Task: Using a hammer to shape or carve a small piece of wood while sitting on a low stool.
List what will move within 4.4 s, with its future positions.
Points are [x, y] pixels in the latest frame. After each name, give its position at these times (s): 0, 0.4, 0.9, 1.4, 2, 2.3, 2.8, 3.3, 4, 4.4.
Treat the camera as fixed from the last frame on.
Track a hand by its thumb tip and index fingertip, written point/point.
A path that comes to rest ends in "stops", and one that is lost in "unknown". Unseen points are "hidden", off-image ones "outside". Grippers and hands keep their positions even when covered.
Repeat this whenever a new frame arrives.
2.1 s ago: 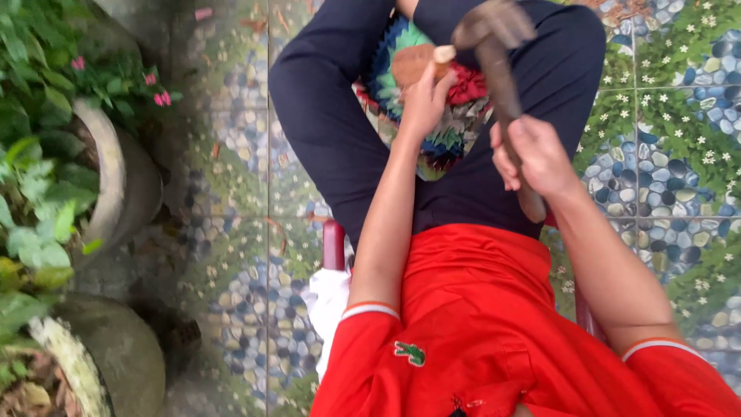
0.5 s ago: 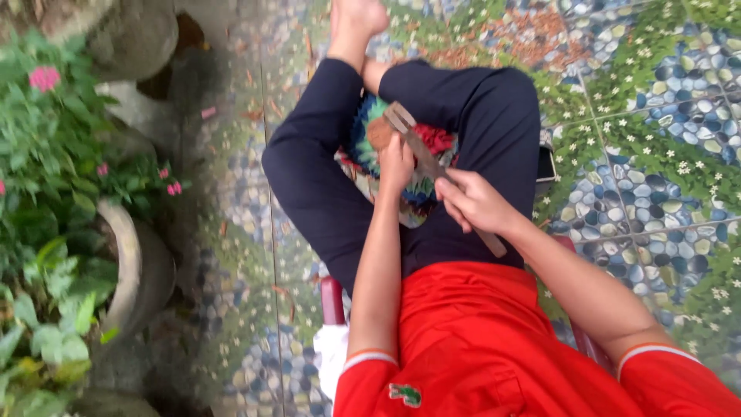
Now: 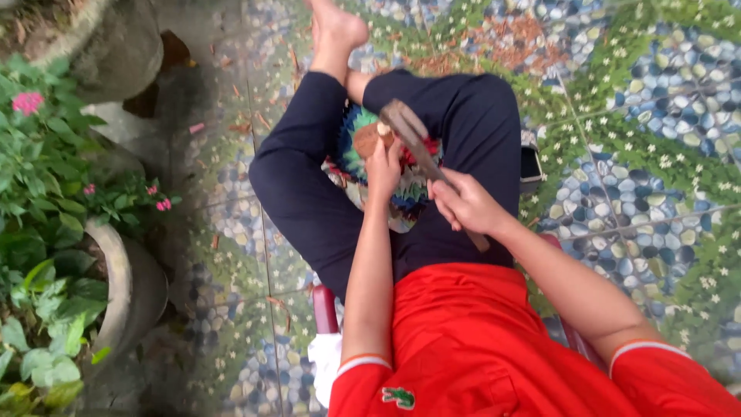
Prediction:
claw hammer with wooden handle: [425, 160] [446, 135] [464, 117] [410, 161] [403, 159] [392, 151] [404, 131] [409, 134] [402, 144] [413, 132]
left hand: [398, 141]/[393, 130] [405, 138]/[399, 141] [397, 134]/[388, 125] [394, 145]/[386, 124] [388, 145]/[370, 124] [334, 184]/[339, 161] [453, 188]/[397, 155] [475, 198]/[407, 152] [470, 210]/[402, 155] [475, 202]/[407, 149]
right hand: [434, 180]/[431, 198] [458, 157]/[442, 178] [478, 151]/[453, 172] [417, 178]/[414, 196] [412, 174]/[412, 195] [405, 164]/[403, 188] [416, 157]/[411, 182] [421, 151]/[423, 180] [413, 156]/[431, 189] [426, 152]/[432, 183]

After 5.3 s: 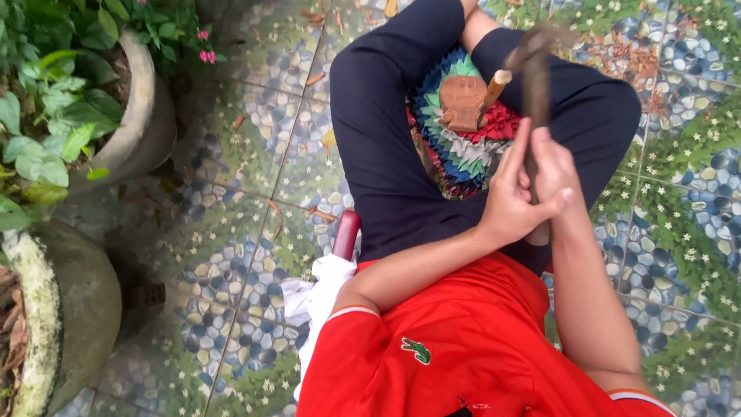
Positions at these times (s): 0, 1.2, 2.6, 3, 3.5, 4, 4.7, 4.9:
claw hammer with wooden handle: [536, 104] [533, 113] [540, 119] [540, 114] [557, 117] [539, 124] [540, 126] [552, 122]
left hand: [565, 195]/[519, 122] [566, 198]/[518, 121] [568, 221]/[525, 138] [567, 215]/[525, 133] [573, 222]/[540, 133] [576, 208]/[527, 132] [573, 209]/[525, 134] [576, 222]/[537, 134]
right hand: [536, 130]/[519, 171] [530, 131]/[518, 172] [540, 133]/[533, 177] [545, 129]/[532, 179] [562, 137]/[537, 182] [543, 129]/[535, 182] [532, 139]/[530, 173] [539, 146]/[539, 183]

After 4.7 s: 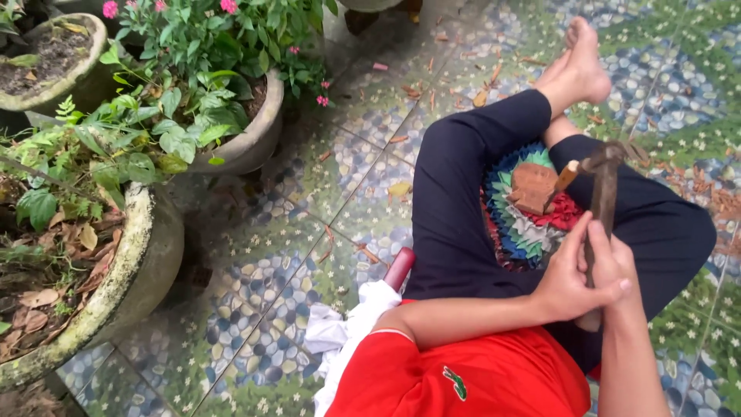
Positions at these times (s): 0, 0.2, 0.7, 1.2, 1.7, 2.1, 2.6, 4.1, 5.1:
claw hammer with wooden handle: [602, 211] [614, 207] [595, 202] [600, 204] [597, 200] [600, 202] [598, 206] [590, 220] [580, 228]
chisel with wooden handle: [563, 181] [563, 181] [563, 181] [563, 181] [563, 181] [563, 181] [563, 181] [549, 193] [559, 190]
left hand: [622, 286]/[586, 213] [623, 298]/[597, 213] [618, 279]/[579, 210] [620, 291]/[580, 210] [614, 283]/[578, 209] [619, 281]/[582, 205] [618, 286]/[581, 205] [562, 199]/[562, 190] [564, 198]/[564, 183]
right hand: [592, 224]/[585, 254] [598, 229]/[592, 263] [579, 223]/[579, 244] [582, 226]/[574, 251] [582, 222]/[569, 243] [576, 224]/[572, 251] [580, 229]/[572, 253] [577, 231]/[563, 262] [567, 245]/[556, 259]

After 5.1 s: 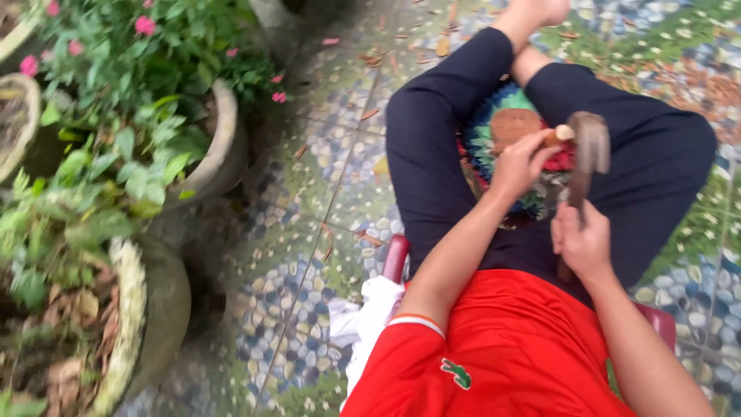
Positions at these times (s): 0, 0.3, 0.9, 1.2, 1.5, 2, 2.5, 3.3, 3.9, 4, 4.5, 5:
claw hammer with wooden handle: [578, 183] [579, 182] [575, 183] [582, 181] [582, 180] [573, 183] [557, 180] [569, 183] [590, 185] [582, 181] [571, 185] [567, 186]
right hand: [567, 204]/[559, 221] [563, 203]/[564, 232] [566, 201]/[555, 228] [574, 198]/[559, 229] [572, 197]/[558, 232] [566, 202]/[554, 230] [554, 202]/[547, 234] [558, 202]/[556, 242] [577, 204]/[565, 239] [568, 200]/[559, 241] [561, 202]/[558, 244] [562, 203]/[552, 245]

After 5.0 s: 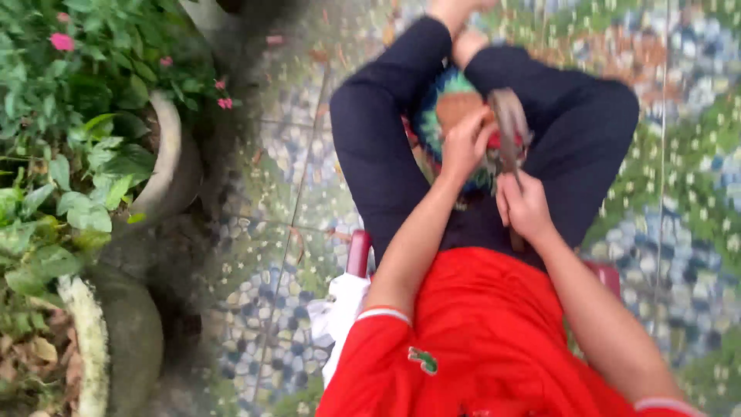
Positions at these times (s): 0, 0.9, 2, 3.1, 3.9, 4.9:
claw hammer with wooden handle: [508, 153] [529, 153] [511, 147] [517, 159] [516, 148] [515, 158]
left hand: [496, 125]/[492, 113] [494, 125]/[488, 111] [493, 114]/[485, 98] [490, 123]/[484, 109] [495, 121]/[489, 108] [484, 128]/[482, 113]
right hand: [506, 170]/[504, 212] [522, 170]/[512, 199] [503, 165]/[500, 206] [503, 177]/[505, 217] [511, 168]/[503, 205] [504, 173]/[506, 212]

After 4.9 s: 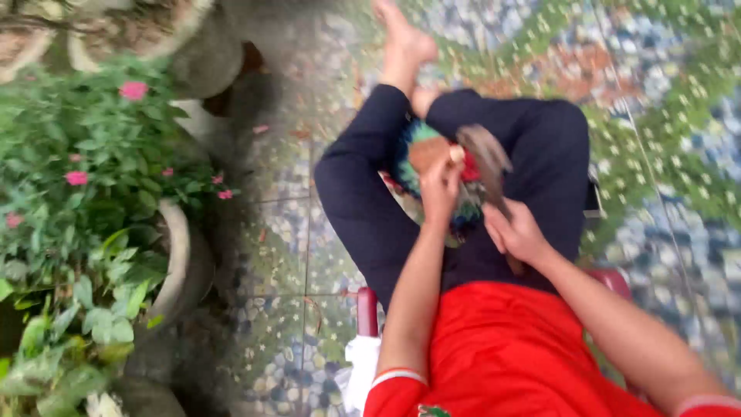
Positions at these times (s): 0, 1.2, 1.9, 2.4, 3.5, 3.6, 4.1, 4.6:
claw hammer with wooden handle: [492, 188] [479, 192] [493, 179] [476, 189] [471, 192] [469, 192] stops
left hand: [461, 166]/[456, 153] [460, 165]/[453, 154] [460, 164]/[450, 151] [458, 165]/[448, 154] [457, 165]/[450, 150] [452, 167]/[450, 153] [449, 172]/[447, 175] [449, 171]/[453, 163]
right hand: [487, 203]/[499, 239] [485, 209]/[479, 234] [493, 198]/[485, 221] [479, 205]/[482, 239] [481, 206]/[475, 231] [479, 207]/[473, 231] [476, 207]/[473, 232] [470, 207]/[472, 231]

